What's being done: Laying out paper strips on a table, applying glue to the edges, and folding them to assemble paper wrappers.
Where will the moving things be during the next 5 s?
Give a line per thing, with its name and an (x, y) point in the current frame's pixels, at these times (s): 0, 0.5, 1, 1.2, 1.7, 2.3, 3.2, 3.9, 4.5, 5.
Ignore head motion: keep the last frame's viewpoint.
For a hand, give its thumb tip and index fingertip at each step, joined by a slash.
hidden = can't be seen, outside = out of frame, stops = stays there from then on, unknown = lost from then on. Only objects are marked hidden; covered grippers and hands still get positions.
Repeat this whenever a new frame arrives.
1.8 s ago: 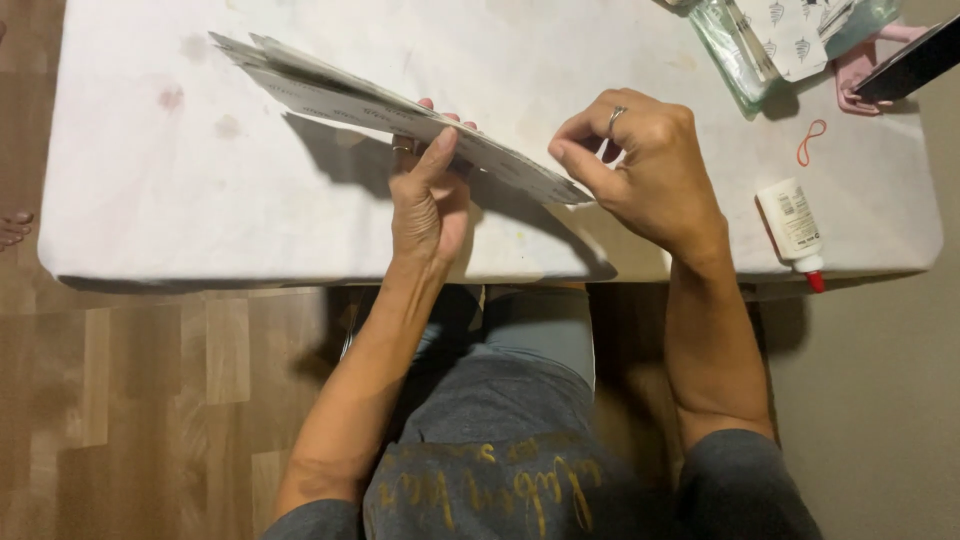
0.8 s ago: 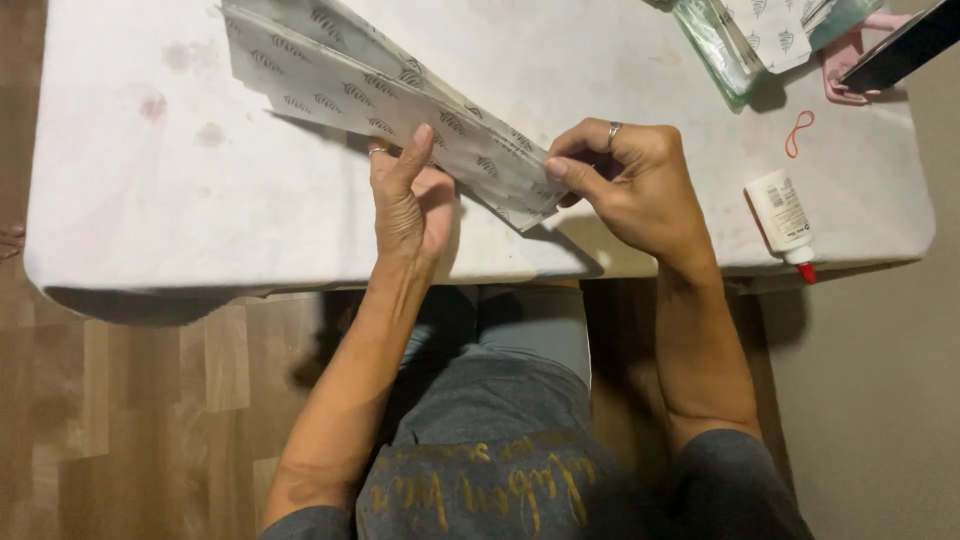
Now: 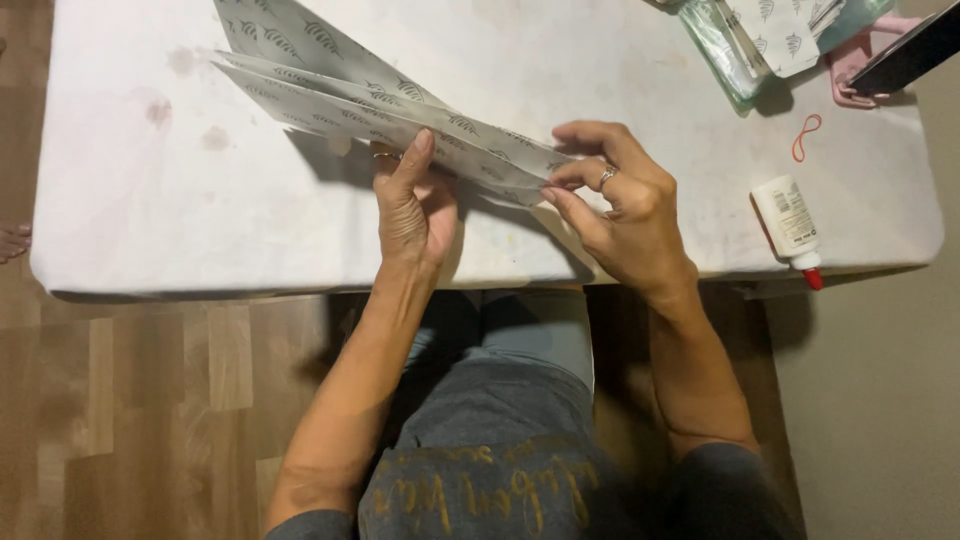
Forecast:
stack of printed white paper wrappers: (398, 117) (390, 109) (388, 121) (380, 118) (384, 125) (494, 195) (490, 210) stops
left hand: (437, 133)/(407, 119) (427, 143)/(406, 127) (422, 141)/(396, 131) (422, 138)/(394, 129) (418, 135)/(402, 120) (391, 207)/(321, 147) (443, 218)/(402, 163) stops
right hand: (541, 181)/(552, 181) (547, 180)/(554, 191) (552, 178)/(554, 175) (556, 169)/(557, 174) (531, 226)/(576, 146) (586, 223)/(620, 182) (656, 204)/(662, 199) (653, 210)/(656, 205) (652, 209)/(659, 202) (648, 199)/(651, 183)

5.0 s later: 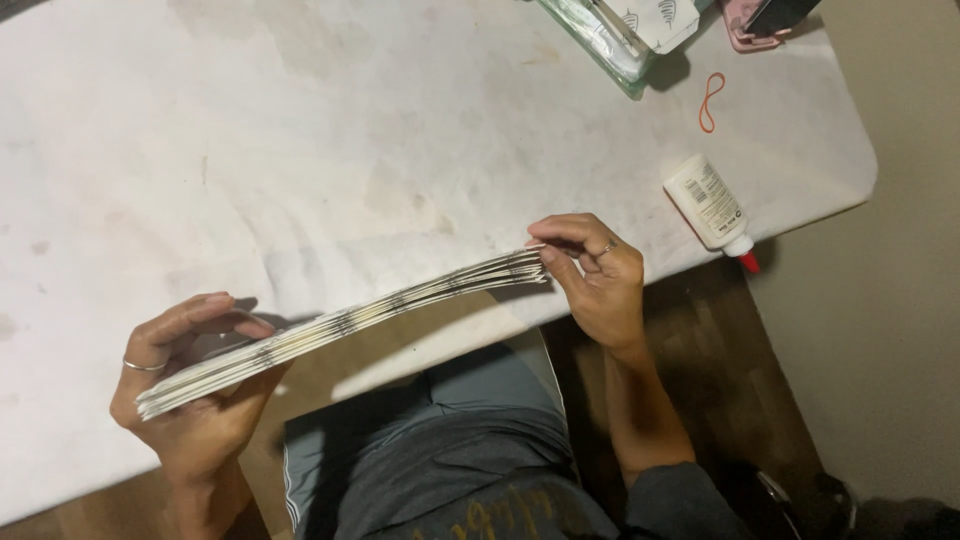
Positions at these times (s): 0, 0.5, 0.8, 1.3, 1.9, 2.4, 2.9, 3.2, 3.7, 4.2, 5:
stack of printed white paper wrappers: (345, 321) (341, 319) (343, 317) (360, 318) (452, 490) outside outside outside outside outside (404, 319)
left hand: (294, 345)/(217, 304) (286, 337)/(214, 313) (286, 343)/(225, 317) (306, 354)/(245, 329) outside outside outside outside outside outside (329, 353)/(298, 356)
right hand: (540, 247)/(537, 229) (557, 242)/(525, 227) (508, 281)/(518, 262) (524, 290)/(514, 261) (593, 482)/(581, 493) outside outside outside outside (517, 539)/outside (527, 288)/(534, 271)

